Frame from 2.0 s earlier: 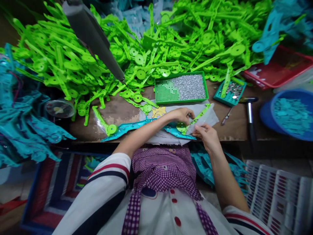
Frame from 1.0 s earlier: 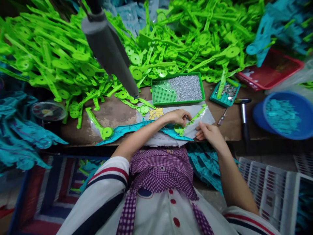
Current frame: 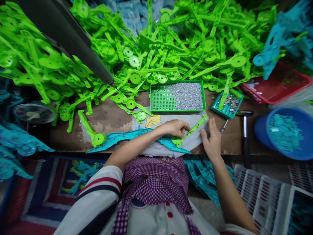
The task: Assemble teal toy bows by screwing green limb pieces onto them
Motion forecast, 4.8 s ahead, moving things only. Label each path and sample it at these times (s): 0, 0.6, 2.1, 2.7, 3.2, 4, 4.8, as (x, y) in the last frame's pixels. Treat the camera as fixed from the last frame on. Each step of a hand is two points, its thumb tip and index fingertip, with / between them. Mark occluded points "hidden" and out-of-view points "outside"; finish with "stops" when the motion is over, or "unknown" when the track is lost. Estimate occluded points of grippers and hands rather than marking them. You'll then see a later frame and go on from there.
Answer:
left hand: (182, 138)/(190, 131) (182, 137)/(190, 132) (183, 138)/(190, 133) (183, 137)/(192, 129) (183, 137)/(193, 129) (188, 139)/(196, 131) (189, 140)/(196, 130)
right hand: (201, 130)/(207, 118) (201, 130)/(203, 119) (202, 132)/(206, 120) (203, 131)/(205, 120) (204, 127)/(202, 120) (204, 126)/(202, 120) (225, 123)/(224, 117)

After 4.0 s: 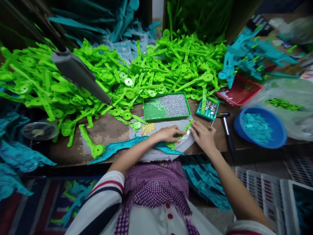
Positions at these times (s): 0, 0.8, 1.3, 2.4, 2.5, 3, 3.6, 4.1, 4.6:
green bow limb cover piece: (204, 99) (204, 99) (208, 93) (187, 129) (187, 133) (185, 139) (185, 133) stops
left hand: (181, 141)/(187, 133) (181, 141)/(187, 132) (182, 142)/(186, 132) (179, 123)/(185, 121) (180, 124)/(187, 119) (173, 151)/(175, 145) (182, 142)/(181, 139) (182, 141)/(180, 138) (183, 136)/(181, 138)
right hand: (193, 128)/(191, 123) (207, 122)/(206, 118) (205, 100)/(208, 102) (204, 133)/(206, 138) (205, 135)/(208, 140) (198, 132)/(199, 127) (196, 118)/(195, 119) (194, 118)/(194, 120) (193, 118)/(195, 121)

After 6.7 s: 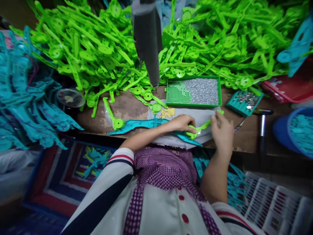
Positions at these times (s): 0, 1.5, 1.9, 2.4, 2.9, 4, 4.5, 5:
left hand: (196, 132)/(194, 127) (196, 131)/(193, 127) (183, 127)/(185, 126) (184, 129)/(184, 130) (190, 132)/(191, 127) (184, 133)/(183, 132) (184, 129)/(184, 129) (184, 129)/(183, 131)

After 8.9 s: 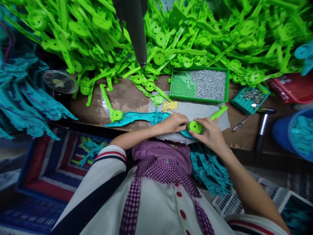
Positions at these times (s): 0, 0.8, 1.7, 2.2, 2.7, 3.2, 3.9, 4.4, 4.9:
green bow limb cover piece: (209, 119) (207, 119) (209, 120) (210, 120) (212, 118) (209, 118) (212, 115) (214, 115) (210, 115)
left hand: (186, 126)/(185, 127) (186, 125)/(186, 128) (187, 124)/(188, 126) (184, 125)/(189, 124) (217, 130)/(215, 117) (221, 117)/(220, 112) (223, 113)/(229, 105) (225, 111)/(235, 105) (220, 115)/(225, 107)
right hand: (190, 130)/(192, 122) (189, 131)/(191, 123) (190, 130)/(191, 123) (197, 131)/(201, 118) (229, 117)/(227, 113) (226, 111)/(225, 108) (221, 109)/(224, 109) (221, 107)/(225, 108) (223, 107)/(227, 108)

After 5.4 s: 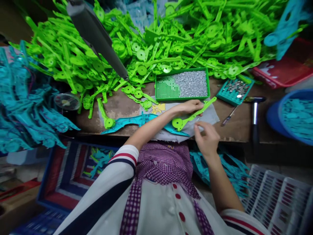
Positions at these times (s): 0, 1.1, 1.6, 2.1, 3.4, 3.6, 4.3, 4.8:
green bow limb cover piece: (195, 114) (176, 107) (168, 111) (162, 106) stops
left hand: (205, 105)/(202, 109) (177, 112)/(178, 108) (171, 127)/(170, 125) (167, 122)/(167, 124) (170, 120)/(171, 122) (170, 120)/(170, 121) (171, 120)/(172, 122) (168, 120)/(168, 122)
right hand: (195, 126)/(192, 123) (181, 122)/(184, 121) (180, 122)/(184, 122) (180, 122)/(185, 122) (180, 121)/(184, 123) (180, 121)/(184, 121) (177, 123)/(176, 123) (178, 120)/(178, 123)

